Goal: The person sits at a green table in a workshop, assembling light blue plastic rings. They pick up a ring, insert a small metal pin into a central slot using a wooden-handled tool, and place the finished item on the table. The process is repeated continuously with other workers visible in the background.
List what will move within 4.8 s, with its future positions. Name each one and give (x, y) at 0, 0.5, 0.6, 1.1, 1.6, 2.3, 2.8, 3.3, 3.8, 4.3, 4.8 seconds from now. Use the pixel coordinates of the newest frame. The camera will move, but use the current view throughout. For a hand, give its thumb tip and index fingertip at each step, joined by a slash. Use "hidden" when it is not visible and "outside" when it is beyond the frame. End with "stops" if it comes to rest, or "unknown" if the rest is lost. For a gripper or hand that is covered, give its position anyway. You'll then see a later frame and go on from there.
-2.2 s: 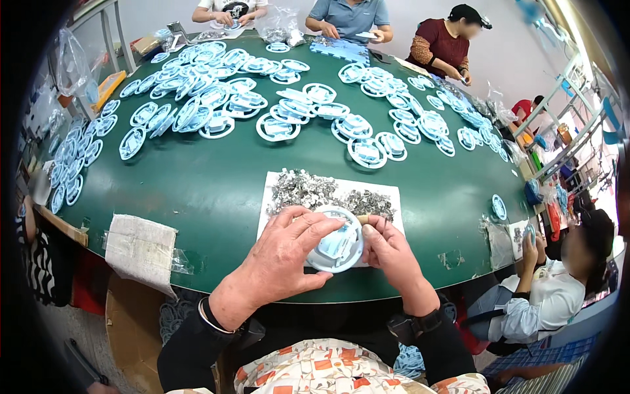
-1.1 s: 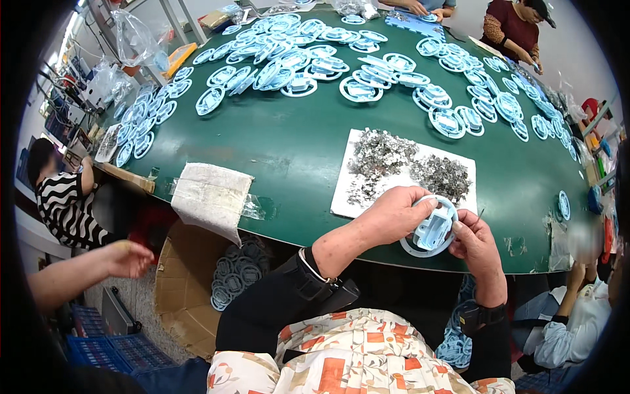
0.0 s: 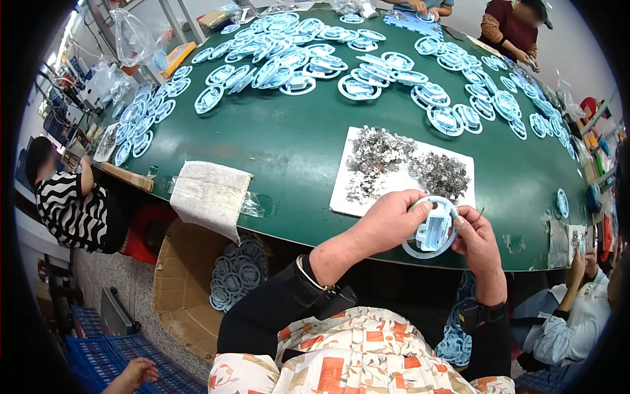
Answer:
light blue plastic ring: (430, 228) (446, 229) (426, 237) (405, 230) (402, 225) (405, 229) (414, 244) (397, 226) (389, 236) (392, 235) (399, 241)
thin metal pick tool: (480, 213) (494, 214) hidden hidden hidden (457, 215) (437, 196) (419, 180) (417, 177) (424, 190) (432, 204)
small metal clip: hidden hidden hidden hidden hidden hidden hidden (406, 184) (405, 179) (400, 203) (416, 226)
left hand: (431, 208)/(431, 207) (446, 213)/(448, 208) (421, 217)/(425, 216) (390, 215)/(399, 208) (383, 214)/(392, 201) (383, 214)/(390, 208) (409, 234)/(411, 224) (391, 217)/(391, 211) (386, 216)/(396, 212) (398, 209)/(399, 214) (413, 227)/(409, 226)
right hand: (458, 218)/(451, 217) (467, 223)/(461, 219) (454, 230)/(447, 226) (442, 211)/(438, 206) (429, 213)/(425, 210) (432, 221)/(426, 215) (434, 233)/(430, 228) (417, 182)/(414, 175) (411, 184)/(410, 179) (412, 211)/(407, 204) (424, 223)/(424, 220)

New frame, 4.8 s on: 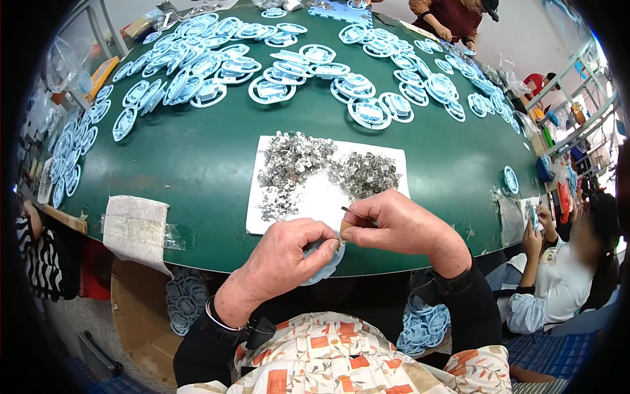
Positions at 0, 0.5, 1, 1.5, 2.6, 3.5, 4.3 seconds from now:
light blue plastic ring: (323, 259) (321, 251) (319, 249) (322, 250) (320, 251) (349, 257) (309, 244)
thin metal pick tool: (354, 214) (356, 238) (347, 234) (364, 217) hidden (363, 216) (351, 238)
left hand: (336, 243)/(332, 241) (307, 230)/(320, 216) (306, 224)/(317, 213) (316, 223)/(320, 217) (309, 222)/(317, 214) (316, 231)/(328, 216) (304, 225)/(333, 218)
right hand: (348, 236)/(349, 230) (357, 238)/(361, 235) (338, 233)/(342, 229) (358, 227)/(354, 215) (362, 247)/(346, 230) (361, 231)/(353, 240) (354, 246)/(340, 230)

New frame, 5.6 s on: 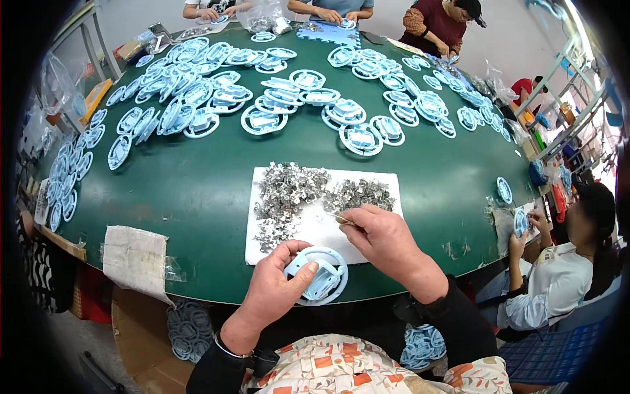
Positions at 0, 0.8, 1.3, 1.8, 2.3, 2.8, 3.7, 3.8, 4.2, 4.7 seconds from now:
light blue plastic ring: (317, 276) (315, 284) (319, 285) (311, 291) (314, 290) (313, 290) (316, 275) (317, 274) (321, 271) (322, 272)
thin metal pick tool: (345, 220) (330, 249) (342, 236) (334, 216) (311, 208) (315, 246) (356, 248) (357, 246) (354, 239) (340, 247)
left hand: (316, 267)/(310, 248) (319, 256)/(318, 259) (325, 263)/(323, 263) (319, 277)/(319, 272) (317, 273)/(317, 272) (309, 263)/(312, 267) (293, 253)/(301, 236) (296, 254)/(303, 236) (319, 270)/(311, 241) (318, 268)/(311, 240)
right hand: (347, 230)/(346, 222) (333, 260)/(334, 252) (338, 262)/(337, 260) (340, 231)/(342, 225) (322, 222)/(323, 218) (324, 265)/(325, 257) (345, 265)/(340, 262) (345, 265)/(340, 262) (345, 257)/(346, 250) (336, 259)/(338, 254)

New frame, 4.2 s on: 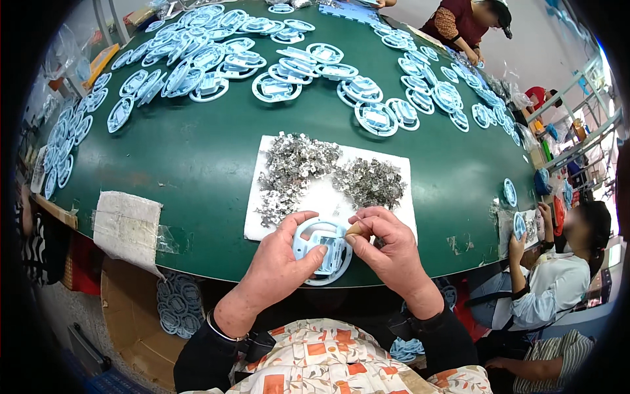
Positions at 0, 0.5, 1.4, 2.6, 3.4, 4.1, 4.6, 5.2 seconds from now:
light blue plastic ring: (323, 252) (323, 253) (324, 253) (323, 253) (352, 279) (321, 281) (329, 275) (321, 278)
thin metal pick tool: (361, 221) (346, 228) hidden hidden (370, 244) (363, 234) (365, 205) (379, 155)
left hand: (321, 251)/(314, 219) (320, 249)/(315, 219) (323, 253)/(316, 218) (323, 248)/(316, 219) (336, 267)/(347, 231) (322, 263)/(344, 254) (317, 276)/(329, 247) (308, 275)/(315, 252)
right hand: (350, 239)/(352, 232) (341, 241)/(344, 236) (359, 248)/(346, 225) (356, 257)/(350, 241) (373, 256)/(361, 258) (340, 266)/(351, 260) (362, 216)/(360, 206) (378, 163)/(373, 154)

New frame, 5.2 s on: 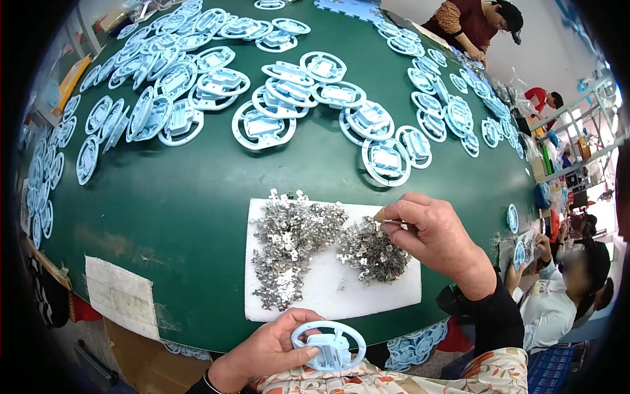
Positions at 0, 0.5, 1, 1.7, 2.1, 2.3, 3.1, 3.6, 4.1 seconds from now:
light blue plastic ring: (329, 348) (335, 343) (332, 345) (333, 346) (333, 346) (332, 345) (337, 337) (334, 338) (328, 331)
thin metal pick tool: (392, 222) (402, 253) (358, 268) (369, 279) (361, 279) (378, 282) (365, 299) (381, 295) (347, 324)
small metal clip: hidden hidden hidden hidden hidden hidden (350, 309) (361, 315) hidden
left hand: (317, 349)/(320, 319) (331, 350)/(338, 315) (325, 351)/(334, 314) (326, 350)/(333, 315) (324, 349)/(331, 314) (325, 350)/(331, 313) (350, 322)/(347, 314) (334, 319)/(345, 307) (321, 306)/(333, 292)
right hand: (390, 231)/(385, 221) (392, 266)/(393, 258) (369, 276)/(366, 266) (374, 285)/(373, 277) (369, 287)/(368, 280) (378, 286)/(376, 278) (356, 312)/(363, 306) (367, 319)/(367, 314) (351, 325)/(352, 323)

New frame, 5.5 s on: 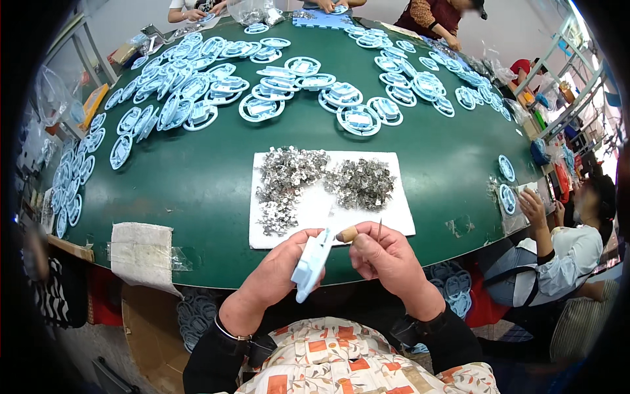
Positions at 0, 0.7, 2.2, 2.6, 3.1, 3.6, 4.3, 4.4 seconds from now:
light blue plastic ring: (312, 264) (290, 257) hidden hidden hidden hidden hidden hidden
light blue plastic ring: (261, 107) (261, 107) (258, 101) (238, 124) (353, 266) (326, 279) (328, 260) (325, 259)
thin metal pick tool: (380, 230) (362, 229) hidden hidden (403, 247) (335, 212) hidden hidden
left hand: (308, 244)/(331, 239) (271, 246)/(331, 249) (258, 120)/(268, 108) (220, 122)/(231, 120) (334, 248)/(345, 241) (324, 259)/(335, 257) (333, 231)/(330, 234) (334, 234)/(329, 234)
right hand: (354, 239)/(343, 237) (334, 248)/(334, 230) (370, 252)/(365, 256) (373, 247)/(366, 251) (377, 258)/(367, 252) (347, 217)/(343, 208) (344, 226)/(339, 222) (346, 225)/(343, 223)

